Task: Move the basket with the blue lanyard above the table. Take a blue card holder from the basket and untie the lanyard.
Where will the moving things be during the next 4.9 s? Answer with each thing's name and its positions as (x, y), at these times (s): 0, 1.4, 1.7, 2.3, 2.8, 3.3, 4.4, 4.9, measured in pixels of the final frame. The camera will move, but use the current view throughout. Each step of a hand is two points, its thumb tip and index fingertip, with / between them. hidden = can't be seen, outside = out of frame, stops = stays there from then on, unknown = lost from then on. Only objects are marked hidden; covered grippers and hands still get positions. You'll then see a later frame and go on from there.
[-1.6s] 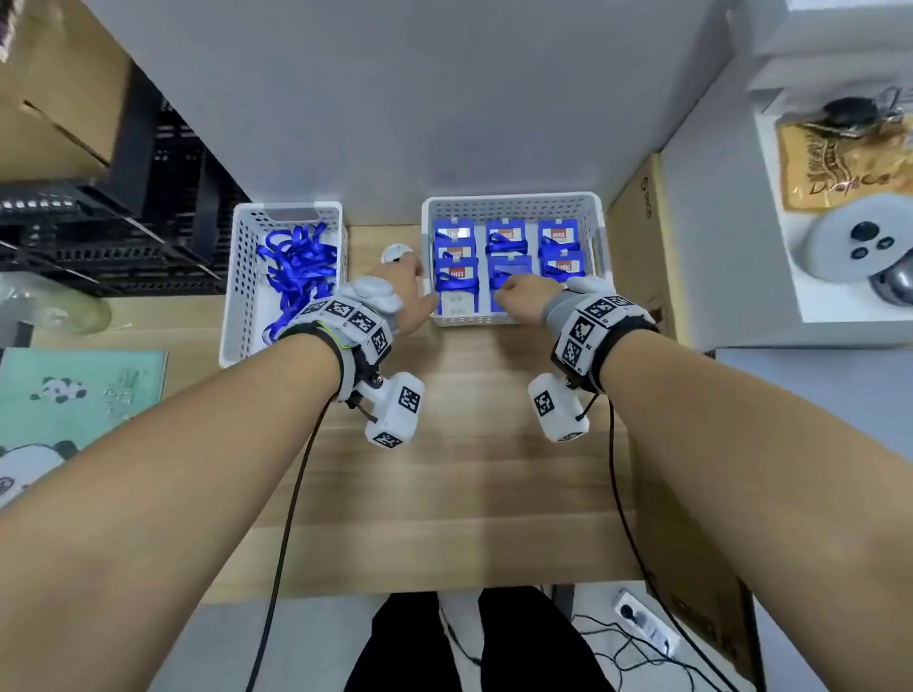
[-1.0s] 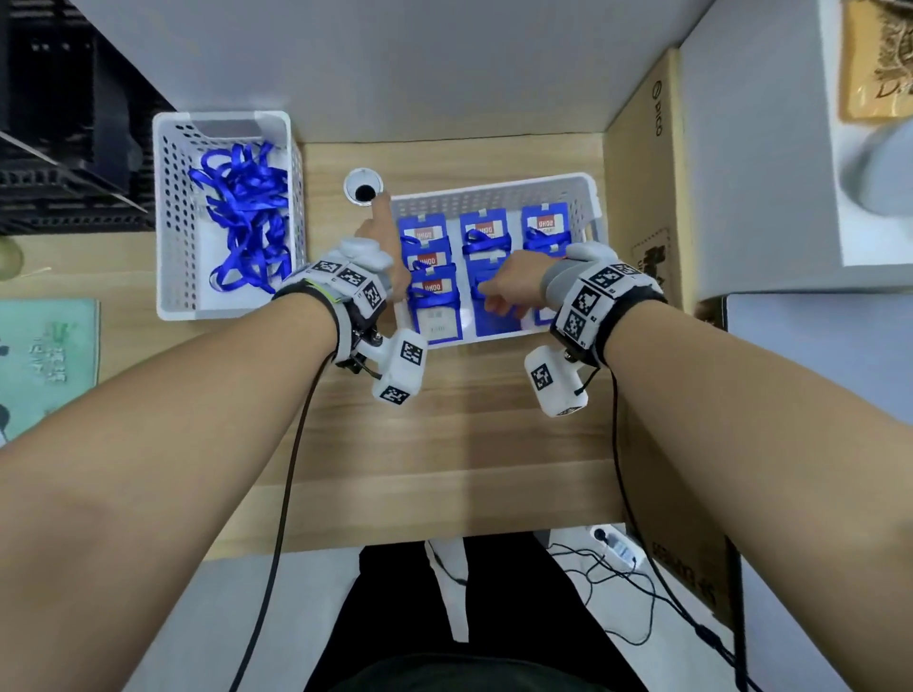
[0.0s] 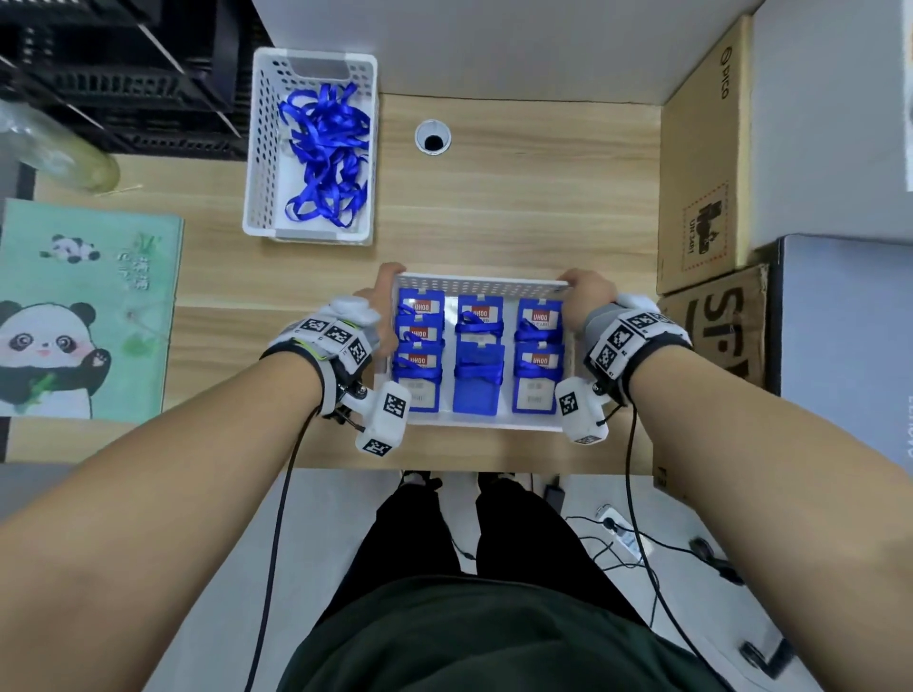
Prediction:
white basket of card holders: (478, 352) (448, 352) stops
white basket of blue lanyards: (311, 146) (394, 171) (457, 184) (491, 184) (495, 182) (500, 187) hidden (424, 189)
blue card holder with white and red card: (536, 378) (533, 377) (533, 377) (533, 377) (533, 377) (540, 389) (485, 363) (491, 362)
blue lanyard with clear clip: (536, 370) (534, 369) (534, 369) (534, 369) (534, 369) (540, 382) (489, 357) (495, 354)
blue card holder with plain back, wrapped in lanyard: (476, 380) (445, 375) stops
left hand: (396, 324)/(397, 270) (363, 245)/(351, 213) (379, 217)/(359, 163) (409, 215)/(402, 193) (473, 274)/(475, 265) (430, 287)/(458, 244) unknown
right hand: (579, 297)/(561, 287) (518, 193)/(529, 182) (555, 197)/(563, 193) (576, 213)/(588, 201) (516, 339)/(530, 330) (550, 353)/(555, 355) (495, 332)/(493, 317) (497, 313)/(499, 311)

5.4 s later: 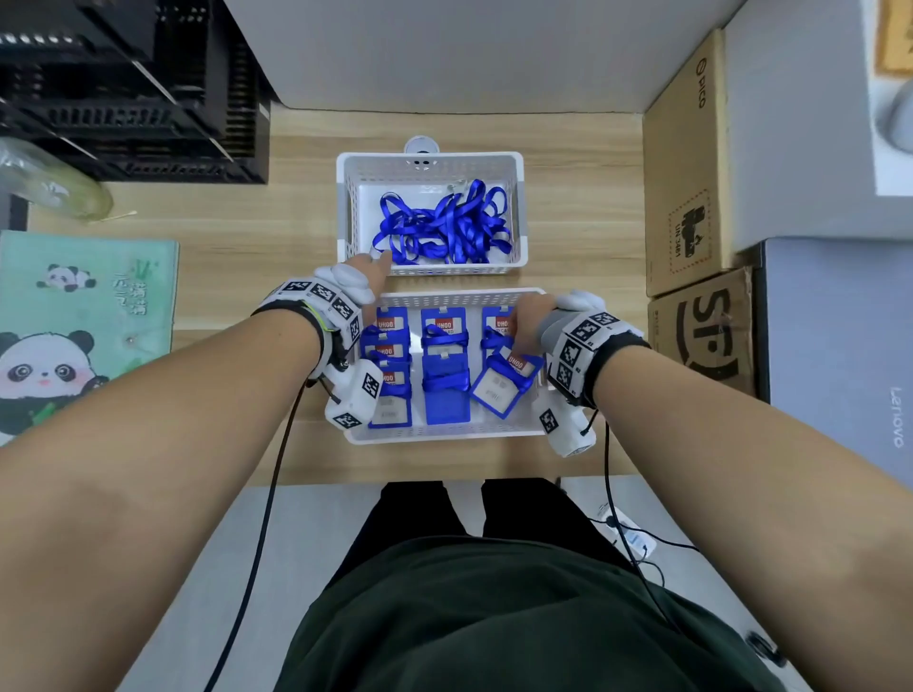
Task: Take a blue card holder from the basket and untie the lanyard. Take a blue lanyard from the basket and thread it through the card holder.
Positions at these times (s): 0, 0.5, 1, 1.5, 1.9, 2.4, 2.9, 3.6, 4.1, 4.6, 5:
blue card holder with white and red card: (505, 381) (500, 224) (491, 105) (481, 99) (482, 146) (460, 120) (449, 131) (437, 103) (443, 106) (458, 152) (455, 204)
blue lanyard with clear clip: (509, 372) (511, 210) (493, 53) (481, 78) (497, 124) (468, 78) (532, 252) (591, 234) (593, 230) (739, 139) (616, 230)
left hand: (375, 286)/(378, 260) (489, 179)/(483, 191) (474, 78)/(475, 43) (453, 83)/(461, 41) (466, 125)/(461, 69) (411, 103)/(421, 17) (458, 87)/(437, 131) (512, 92)/(417, 86) (514, 49)/(432, 105) (510, 117)/(454, 146) (494, 176)/(455, 192)
right hand: (516, 345)/(518, 335) (519, 170)/(514, 167) (499, 81)/(505, 67) (481, 93)/(531, 137) (501, 77)/(528, 155) (542, 51)/(569, 143) (550, 70)/(540, 118) (522, 64)/(519, 134) (539, 68)/(530, 119) outside (620, 203)/(592, 203)

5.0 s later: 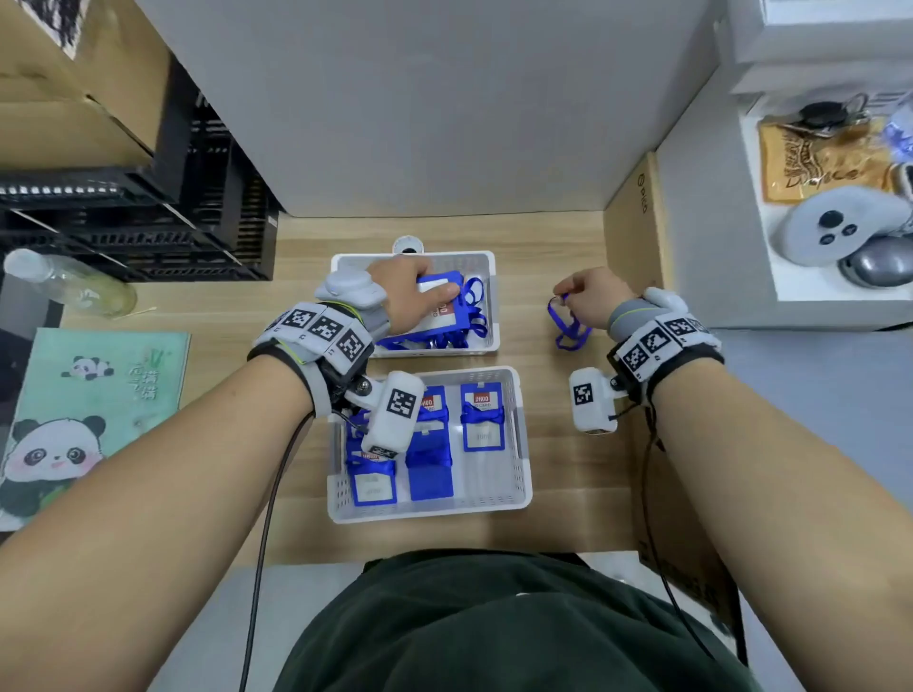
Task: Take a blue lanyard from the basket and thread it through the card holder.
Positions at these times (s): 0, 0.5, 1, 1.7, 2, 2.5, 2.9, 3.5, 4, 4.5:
blue card holder with white and red card: (425, 307) (406, 323) (382, 327) (367, 318) (385, 324) (390, 306) (358, 234) (347, 341) (358, 297) (373, 308)
blue lanyard with white clip: hidden hidden (449, 302) (423, 282) (404, 252) (434, 222) (404, 189) (428, 260) (459, 273) (470, 287)
left hand: (457, 284)/(425, 296) (430, 299)/(403, 312) (404, 302)/(379, 317) (369, 277)/(353, 311) (406, 276)/(391, 258) (401, 234)/(396, 264) (398, 148)/(378, 180) (384, 295)/(358, 322) (402, 213)/(431, 226) (436, 215)/(426, 209)
right hand: (577, 296)/(553, 295) (546, 326)/(547, 328) (465, 290)/(456, 291) (419, 250)/(415, 260) (410, 206)/(396, 215) (458, 178)/(447, 190) (431, 292)/(421, 250) (486, 228)/(483, 253) (476, 217)/(484, 241) (444, 166)/(428, 236)

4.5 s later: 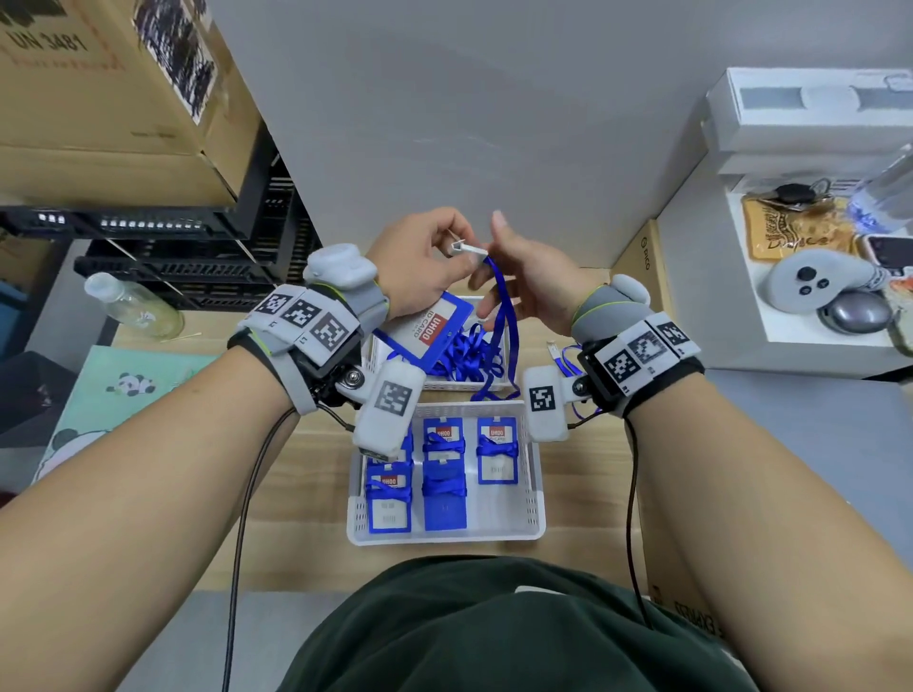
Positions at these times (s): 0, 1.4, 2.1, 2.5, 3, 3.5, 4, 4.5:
blue card holder with white and red card: (421, 327) (429, 266) (430, 268) (428, 269) (426, 270) (428, 236) (457, 213) (445, 202)
blue lanyard with white clip: (504, 314) (528, 333) (523, 336) (517, 339) (513, 328) (489, 300) (487, 290) (469, 290)
left hand: (480, 253)/(471, 248) (450, 232)/(439, 245) (450, 234)/(440, 250) (450, 236)/(439, 246) (447, 236)/(433, 252) (436, 182)/(421, 236) (448, 168)/(437, 209) (444, 177)/(431, 183)
right hand: (488, 216)/(469, 271) (469, 256)/(480, 267) (469, 261)/(473, 269) (448, 261)/(467, 277) (469, 261)/(473, 277) (482, 212)/(467, 234) (466, 226)/(447, 232) (454, 243)/(437, 260)

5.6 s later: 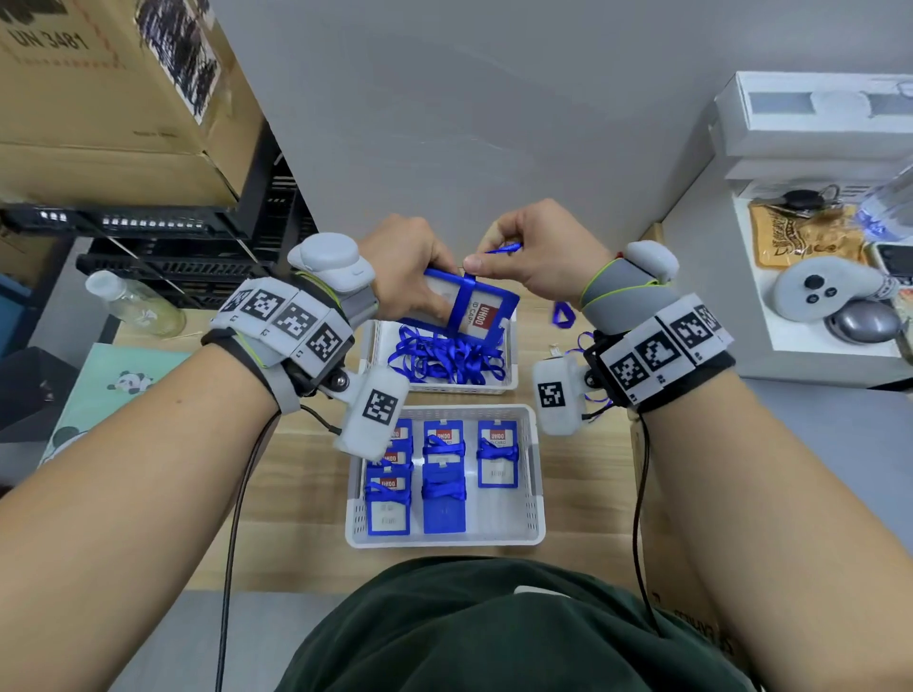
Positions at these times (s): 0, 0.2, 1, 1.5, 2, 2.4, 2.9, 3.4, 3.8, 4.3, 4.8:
blue card holder with white and red card: (465, 305) (473, 295) (466, 225) (427, 243) (447, 307) (482, 265) (467, 211) (420, 209) (438, 264) (452, 263) (458, 252)
blue lanyard with white clip: (468, 293) (471, 285) (459, 228) (436, 242) (450, 304) (478, 264) (461, 214) (424, 215) (445, 267) (459, 260) (464, 249)
left hand: (468, 321)/(462, 299) (479, 304)/(469, 286) (470, 216)/(449, 224) (440, 243)/(411, 236) (450, 308)/(428, 290) (490, 269)/(474, 253) (475, 207)/(435, 221) (433, 206)/(397, 217) (443, 256)/(432, 255) (458, 261)/(459, 257) (452, 245)/(453, 248)
right hand: (462, 262)/(485, 268) (470, 245)/(486, 269) (447, 273)/(437, 267) (439, 264)/(448, 295) (456, 271)/(476, 271) (493, 265)/(507, 270) (477, 272)/(460, 276) (454, 266)/(451, 292) (445, 247)/(448, 264) (458, 231)/(463, 259) (470, 254)/(477, 258)

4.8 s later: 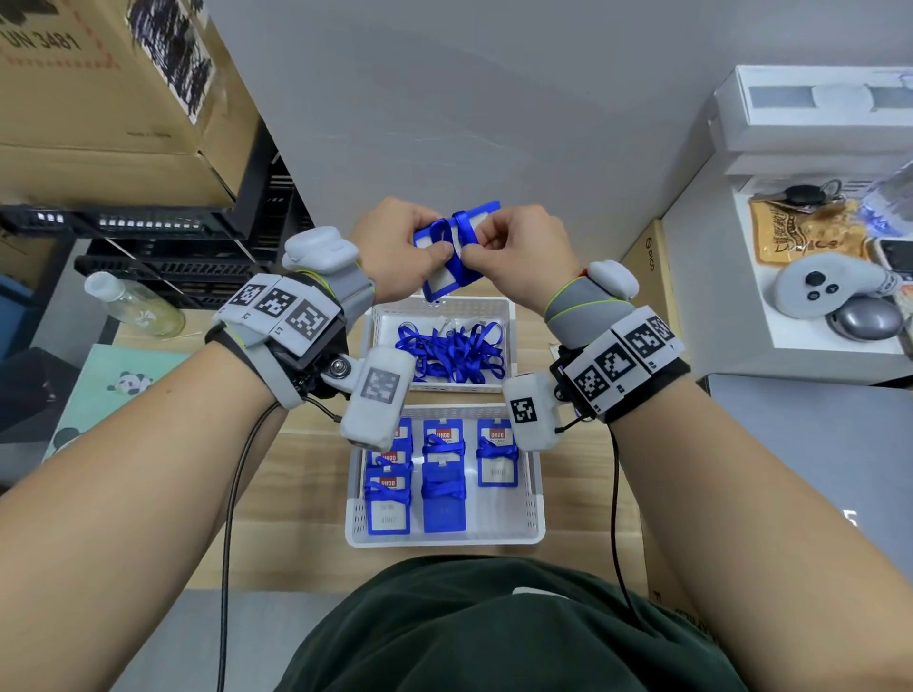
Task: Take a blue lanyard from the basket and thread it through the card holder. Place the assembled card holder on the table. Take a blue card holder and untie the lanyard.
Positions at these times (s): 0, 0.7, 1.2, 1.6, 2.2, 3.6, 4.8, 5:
blue card holder with white and red card: (455, 251) (444, 280) (427, 317) (369, 330) (291, 371) (290, 403) (301, 395) hidden
blue lanyard with white clip: (461, 248) (451, 278) (440, 314) (387, 323) (309, 363) hidden (302, 393) hidden
blue card holder with plain back, wrapped in lanyard: (444, 497) (444, 497) (444, 497) (444, 497) (444, 497) (444, 497) (450, 428) (452, 369)
left hand: (449, 244)/(450, 247) (467, 286)/(427, 277) (435, 308)/(428, 313) (383, 320)/(366, 329) (292, 372)/(290, 370) (315, 391)/(314, 374) (439, 385)/(434, 386) (446, 324)/(440, 325)
right hand: (467, 253)/(474, 257) (457, 261)/(456, 252) (454, 252)/(460, 261) (392, 300)/(395, 292) (317, 331)/(334, 328) (340, 372)/(339, 373) (472, 396)/(468, 392) (482, 335)/(475, 331)

